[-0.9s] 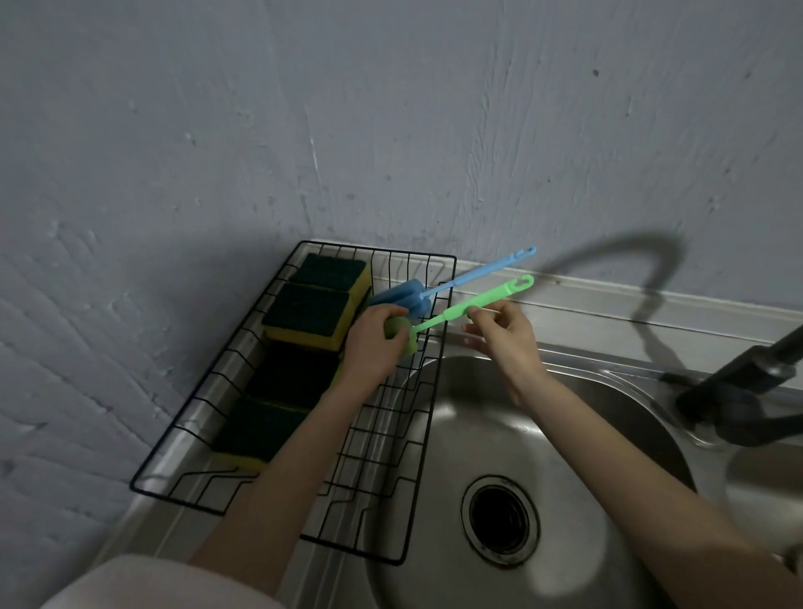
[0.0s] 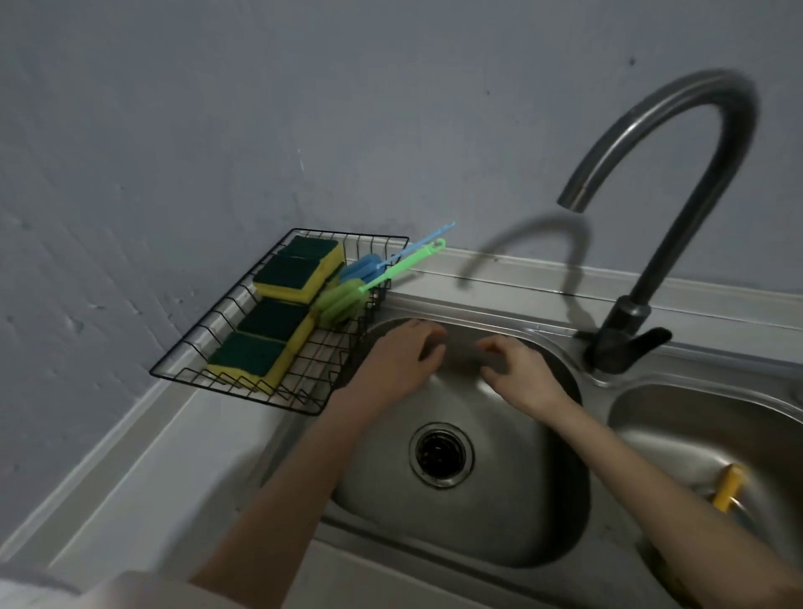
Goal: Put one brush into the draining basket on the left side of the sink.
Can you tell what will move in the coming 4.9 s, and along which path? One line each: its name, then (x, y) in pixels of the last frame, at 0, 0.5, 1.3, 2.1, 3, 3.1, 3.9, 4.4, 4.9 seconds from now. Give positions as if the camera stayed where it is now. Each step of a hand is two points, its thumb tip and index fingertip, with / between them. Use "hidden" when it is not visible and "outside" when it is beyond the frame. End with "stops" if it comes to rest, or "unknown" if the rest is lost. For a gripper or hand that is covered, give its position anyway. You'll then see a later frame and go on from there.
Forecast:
yellow sponge bottle brush: (718, 505) (718, 505) (723, 526) (735, 481) (602, 392) (559, 367) (359, 282) (370, 299) (376, 298)
left hand: (449, 349)/(449, 333) (624, 427)/(616, 409) (703, 572)/(670, 541) (727, 541)/(678, 492) (545, 433)/(519, 387) (506, 412)/(487, 362) (336, 317)/(333, 286) (341, 331)/(340, 304) (348, 326)/(335, 289)
right hand: (488, 369)/(479, 343) (651, 429)/(631, 402) (700, 503)/(698, 506) (714, 467)/(713, 472) (575, 371)/(580, 382) (541, 352)/(543, 363) (394, 249)/(389, 255) (402, 275)/(397, 280) (413, 309)/(413, 302)

